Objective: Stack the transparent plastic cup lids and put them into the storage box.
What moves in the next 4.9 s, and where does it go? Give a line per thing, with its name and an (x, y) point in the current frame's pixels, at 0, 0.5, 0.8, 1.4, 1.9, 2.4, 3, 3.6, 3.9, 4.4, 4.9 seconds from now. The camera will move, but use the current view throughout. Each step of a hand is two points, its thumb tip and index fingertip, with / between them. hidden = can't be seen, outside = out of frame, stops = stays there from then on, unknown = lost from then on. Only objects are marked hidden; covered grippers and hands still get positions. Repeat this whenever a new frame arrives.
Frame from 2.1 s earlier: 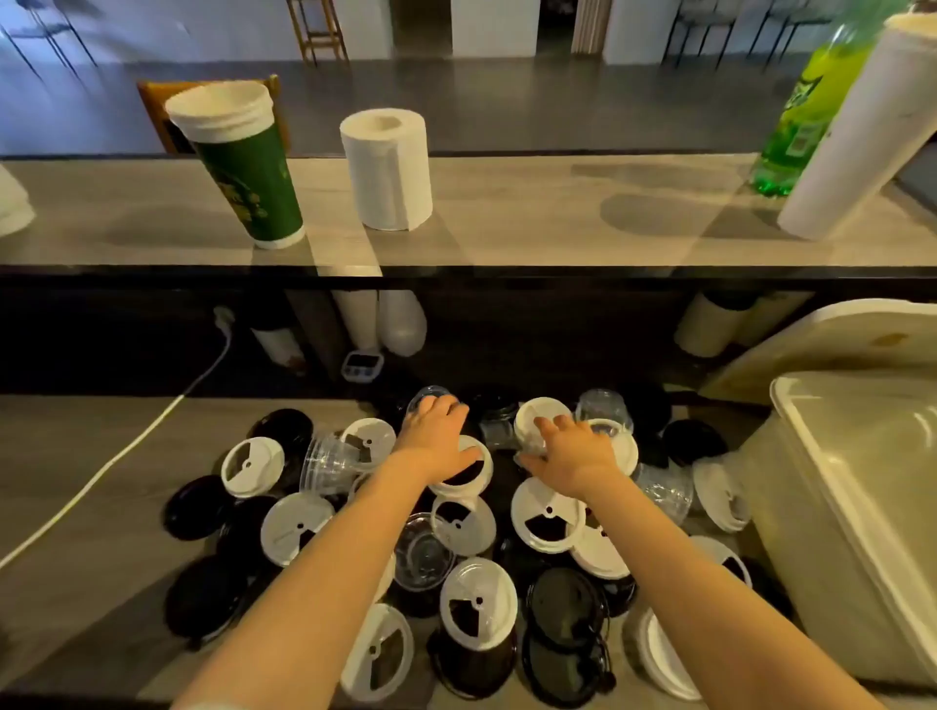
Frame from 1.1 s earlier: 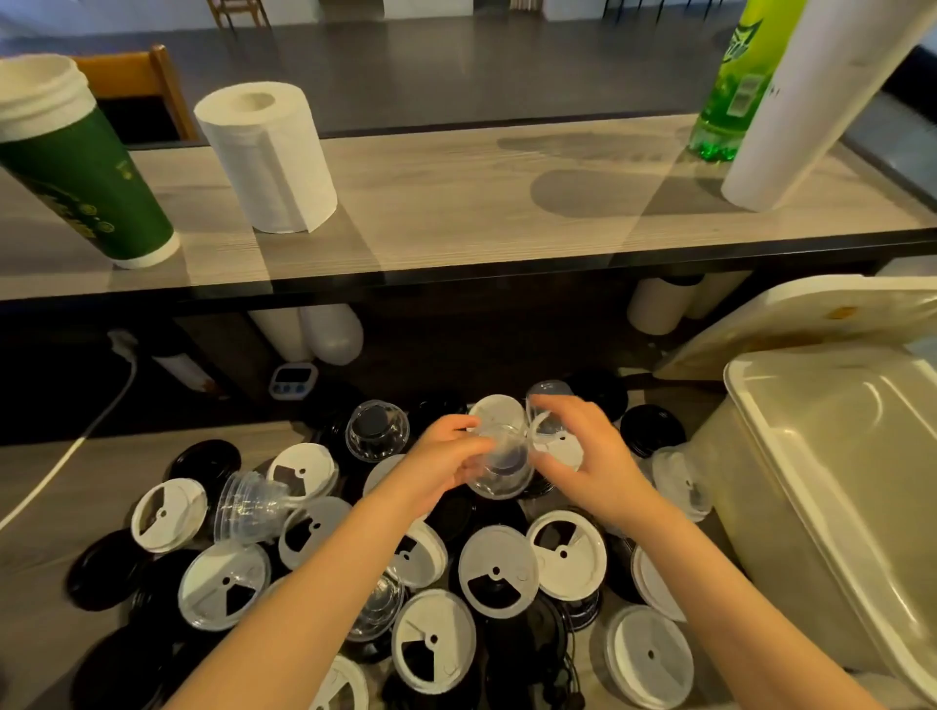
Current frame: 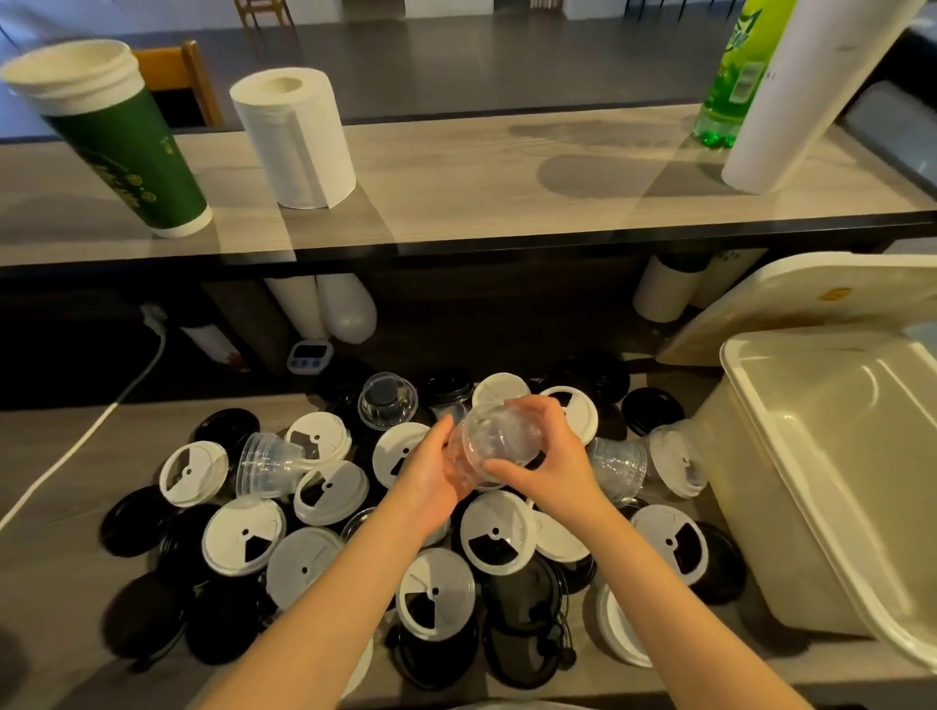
clear dome lid stack: (471, 451) (515, 486) (514, 486) (500, 481) (523, 486) (513, 518) (535, 540) (464, 560) (353, 551) (151, 517) (148, 506)
clear dome lid: (504, 436) (523, 481) hidden hidden hidden hidden hidden hidden hidden hidden hidden
nested clear dome lids: (618, 468) (618, 468) (618, 468) (604, 464) (624, 461) (567, 507) (545, 541) hidden hidden hidden hidden
left hand: (453, 416)/(485, 424) (497, 464)/(514, 459) (497, 463)/(509, 463) (484, 479)/(490, 466) (500, 490)/(512, 481) (498, 512)/(505, 492) (505, 507)/(512, 493) (439, 540)/(446, 515) (337, 543)/(337, 516) (128, 520)/(129, 503) (126, 502)/(121, 488)
right hand: (482, 464)/(507, 405) (496, 527)/(516, 443) (590, 478)/(603, 424) (593, 490)/(605, 438) (601, 475)/(631, 420) (551, 541)/(578, 473) (533, 595)/(544, 497) (482, 578)/(472, 512) (359, 561)/(368, 491) (278, 484)/(292, 428) (264, 496)/(280, 433)

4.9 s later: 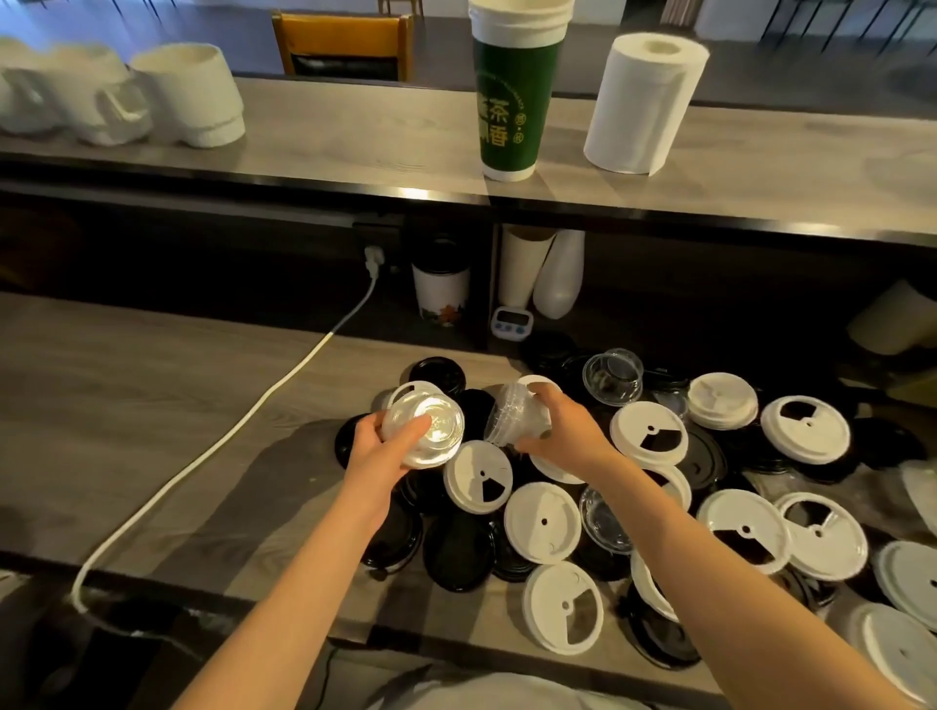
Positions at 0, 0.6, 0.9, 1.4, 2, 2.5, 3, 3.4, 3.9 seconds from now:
clear dome lid stack: (425, 427) (458, 427) (498, 439) (512, 452) (758, 479) outside outside outside outside
nested clear dome lids: (517, 416) (527, 421) (514, 438) hidden hidden hidden hidden hidden hidden
left hand: (427, 419)/(398, 406) (467, 405)/(444, 405) (465, 402)/(462, 410) (491, 425)/(489, 422) (731, 426)/(728, 425) outside outside outside outside
right hand: (515, 443)/(527, 387) (521, 449)/(545, 387) (509, 468)/(519, 392) (508, 492)/(529, 395) (815, 476)/(770, 428) outside outside outside outside

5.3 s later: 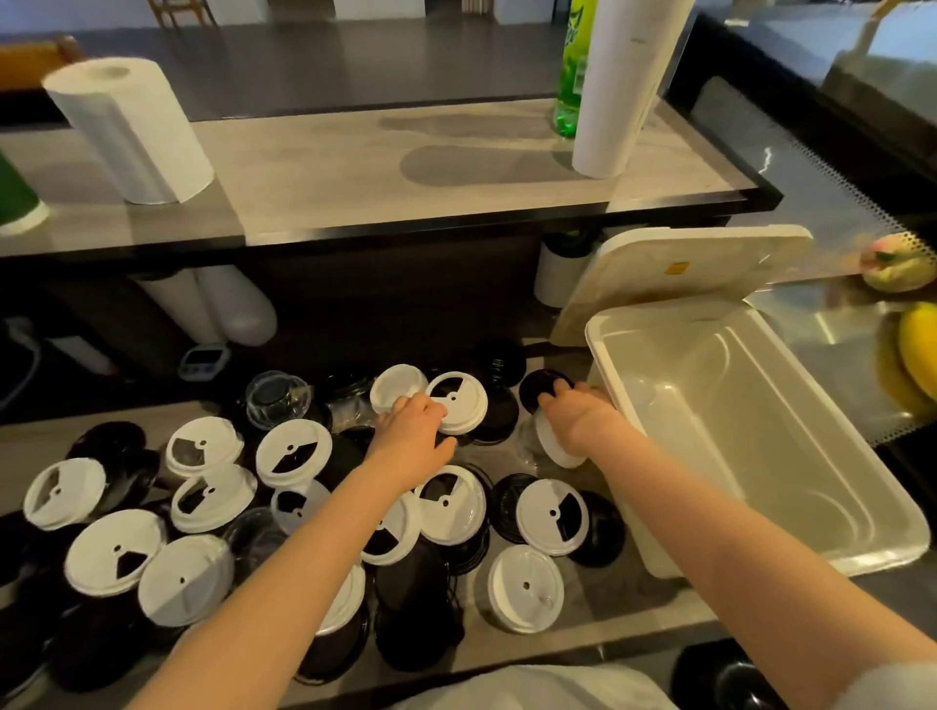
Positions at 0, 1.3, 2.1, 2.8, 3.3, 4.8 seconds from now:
clear dome lid: hidden (164, 455) (161, 446) (161, 472) (159, 463) (656, 340)
clear dome lid: (278, 400) (278, 398) (212, 407) (210, 455) hidden hidden
white cup lid: (293, 452) (293, 452) (293, 452) (293, 452) (288, 451) (693, 406)
left hand: (454, 431)/(445, 404) (126, 457)/(132, 434) (132, 434)/(140, 423) (154, 463)/(154, 440) (139, 458)/(151, 443) (671, 323)/(642, 333)
right hand: (565, 427)/(545, 394) (251, 407)/(254, 361) (157, 449)/(156, 379) (178, 501)/(159, 418) (256, 486)/(278, 415) (684, 423)/(701, 375)

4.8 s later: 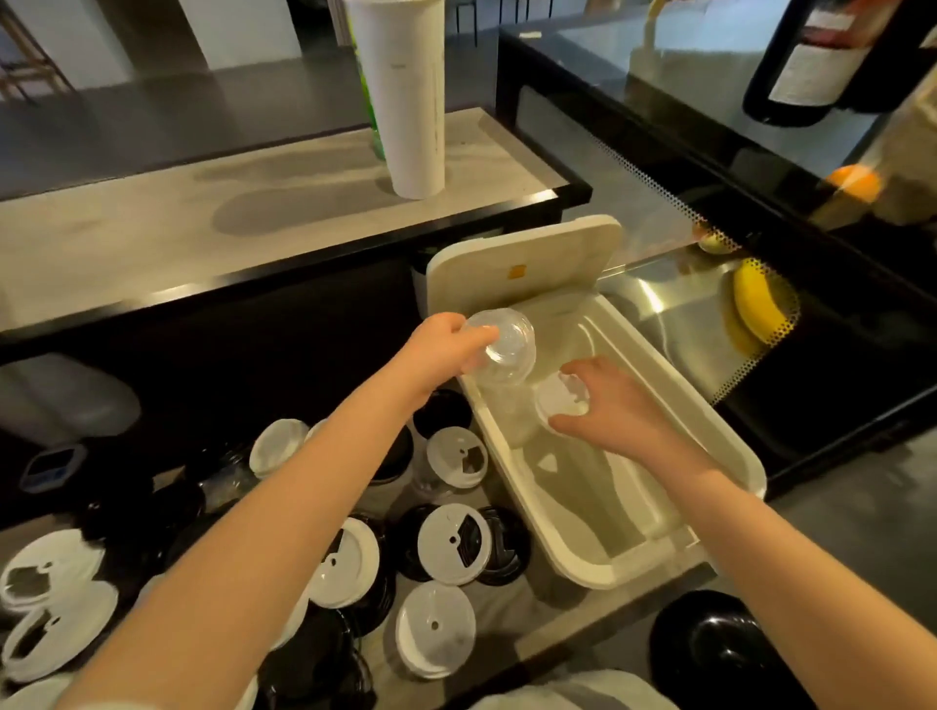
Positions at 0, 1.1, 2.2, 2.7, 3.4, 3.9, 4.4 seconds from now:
clear dome lid: (499, 347) (524, 393) (555, 386) (555, 368) (567, 377) hidden hidden
white cup lid: (562, 400) (575, 416) (594, 428) (595, 429) (587, 444) (580, 443) (577, 463)
left hand: (503, 328)/(490, 341) (528, 370)/(522, 355) (545, 394)/(551, 351) (547, 381)/(545, 333) (559, 393)/(562, 348) (515, 380)/(506, 367) (479, 387)/(474, 358)
right hand: (549, 421)/(560, 369) (562, 429)/(567, 380) (582, 446)/(579, 398) (581, 446)/(578, 396) (579, 459)/(580, 421) (571, 466)/(572, 429) (544, 417)/(548, 388)

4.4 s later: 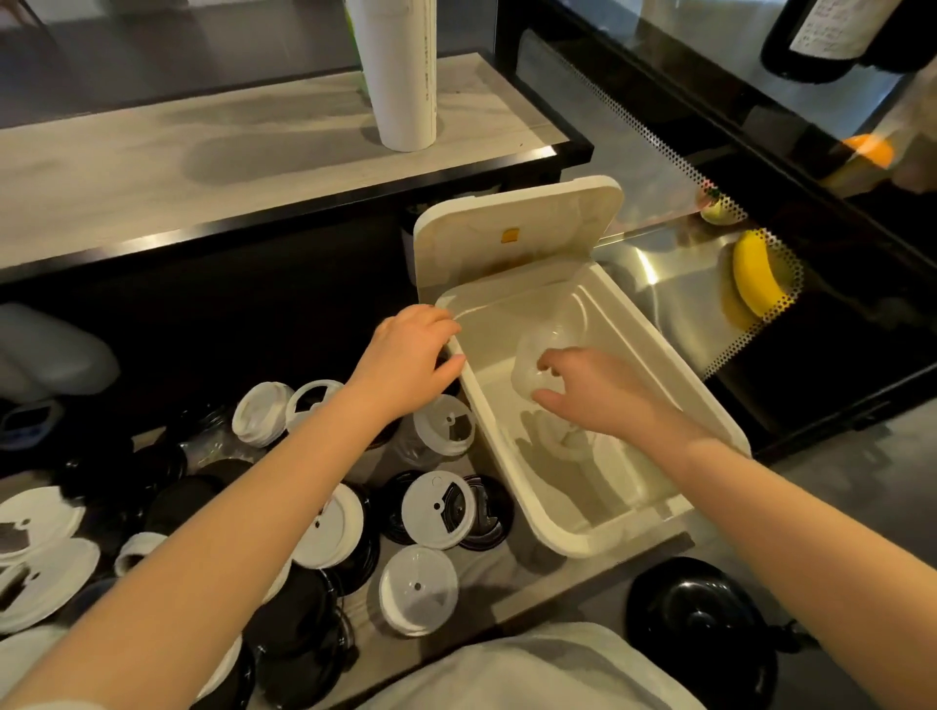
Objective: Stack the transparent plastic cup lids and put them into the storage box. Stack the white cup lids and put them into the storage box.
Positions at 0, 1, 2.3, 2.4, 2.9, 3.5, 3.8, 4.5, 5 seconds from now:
white cup lid stack: (328, 526) (328, 523) (230, 495) (216, 504) (127, 532) (107, 576) (71, 592) (169, 549) (281, 516)
white cup lid: (438, 508) (425, 503) (249, 487) (234, 494) hidden hidden hidden hidden hidden
white cup lid: hidden hidden (228, 570) (228, 570) (250, 549) (121, 556) (87, 579) hidden hidden
left hand: (466, 354)/(462, 325) (337, 558)/(318, 473) (206, 469)/(242, 451) (191, 480)/(222, 460) (96, 540)/(115, 509) (78, 569)/(107, 544) (45, 574)/(99, 544) (146, 553)/(165, 520) (259, 521)/(260, 502)
right hand: (531, 387)/(537, 357) (421, 535)/(424, 459) (221, 542)/(223, 427) (208, 554)/(202, 437) (237, 555)/(234, 463) (95, 610)/(111, 491) (43, 658)/(44, 529) (179, 533)/(170, 484) (367, 537)/(385, 494)

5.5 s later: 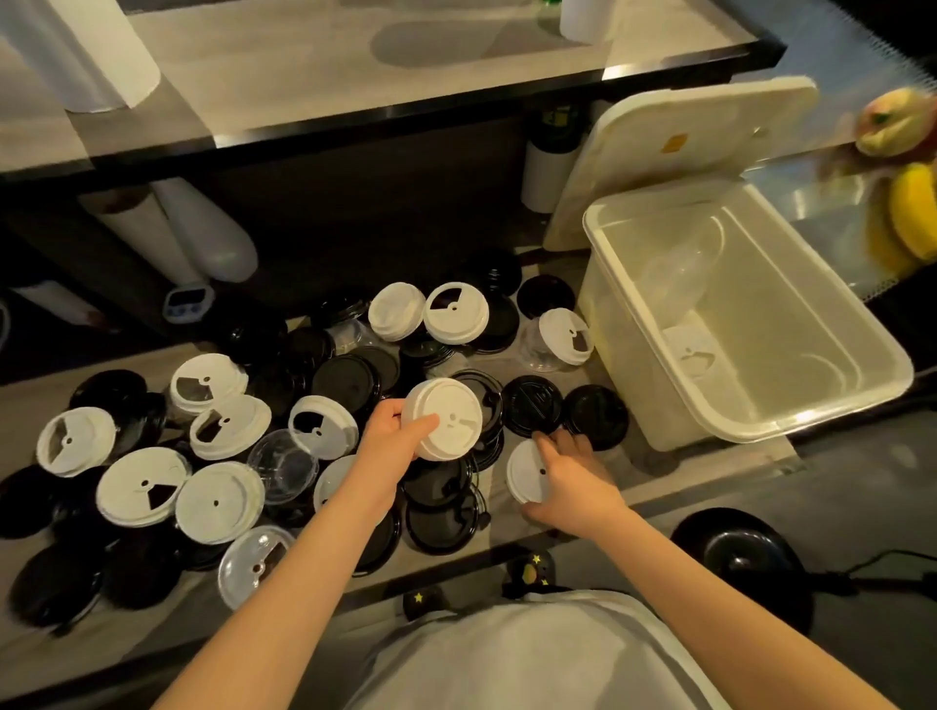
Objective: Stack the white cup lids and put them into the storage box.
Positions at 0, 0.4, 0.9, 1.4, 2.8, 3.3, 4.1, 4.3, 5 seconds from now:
white cup lid stack: (442, 419) (452, 419) (443, 402) (373, 426) (226, 431) (235, 424) (522, 313) (599, 279) (724, 317)
white cup lid: (533, 471) (511, 411) (448, 395) hidden hidden hidden hidden hidden hidden
white cup lid: (230, 426) (230, 426) (230, 426) (230, 426) (263, 394) (255, 416) hidden hidden hidden
left hand: (435, 416)/(423, 408) (442, 405)/(437, 397) (423, 387)/(428, 382) (350, 427)/(349, 412) (190, 414)/(218, 394) (200, 422)/(227, 399) (496, 308)/(504, 302) (577, 264)/(570, 287) (680, 299)/(667, 269)
right hand: (518, 504)/(534, 426) (491, 445)/(512, 360) (431, 446)/(432, 344) (385, 396)/(369, 388) (242, 355)/(241, 348) (229, 373)/(231, 367) (536, 263)/(522, 260) (604, 281)/(614, 209) (706, 349)/(726, 271)

